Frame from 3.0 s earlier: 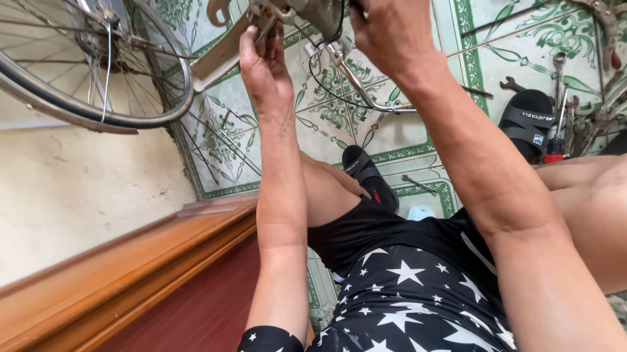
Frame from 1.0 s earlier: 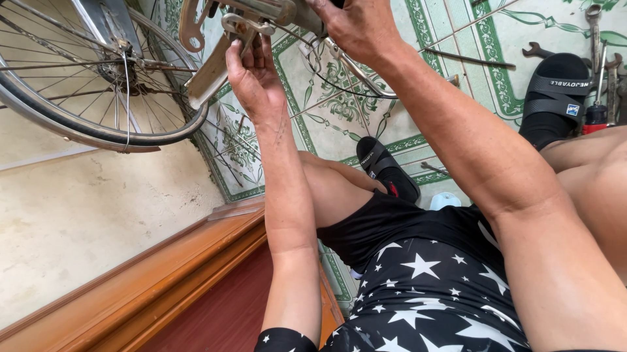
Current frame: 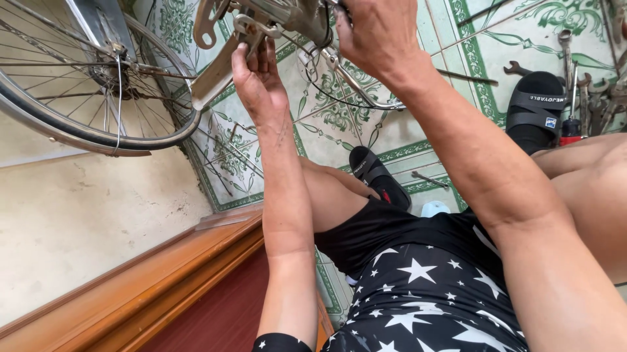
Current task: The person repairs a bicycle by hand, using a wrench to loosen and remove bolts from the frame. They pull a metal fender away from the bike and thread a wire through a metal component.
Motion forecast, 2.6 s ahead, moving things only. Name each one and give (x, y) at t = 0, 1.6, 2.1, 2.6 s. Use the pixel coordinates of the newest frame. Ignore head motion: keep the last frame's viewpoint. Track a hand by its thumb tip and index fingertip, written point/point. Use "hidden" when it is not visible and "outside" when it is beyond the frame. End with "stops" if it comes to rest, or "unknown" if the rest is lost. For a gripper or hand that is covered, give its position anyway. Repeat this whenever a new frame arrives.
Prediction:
dark-handled wrench: (343, 12) hidden hidden (330, 20)

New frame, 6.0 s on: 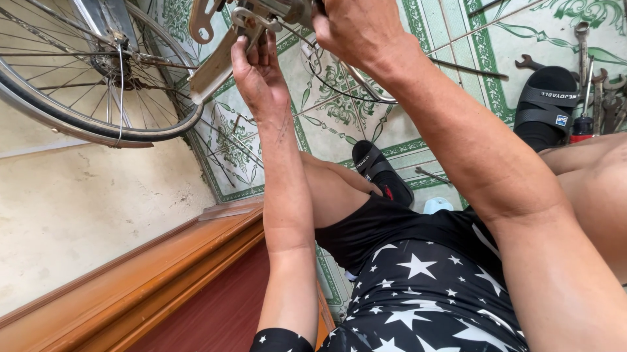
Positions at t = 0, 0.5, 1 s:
dark-handled wrench: (319, 8) (328, 4) outside
right hand: (321, 7)/(322, 2) (301, 8)/(308, 9) (341, 4)/outside

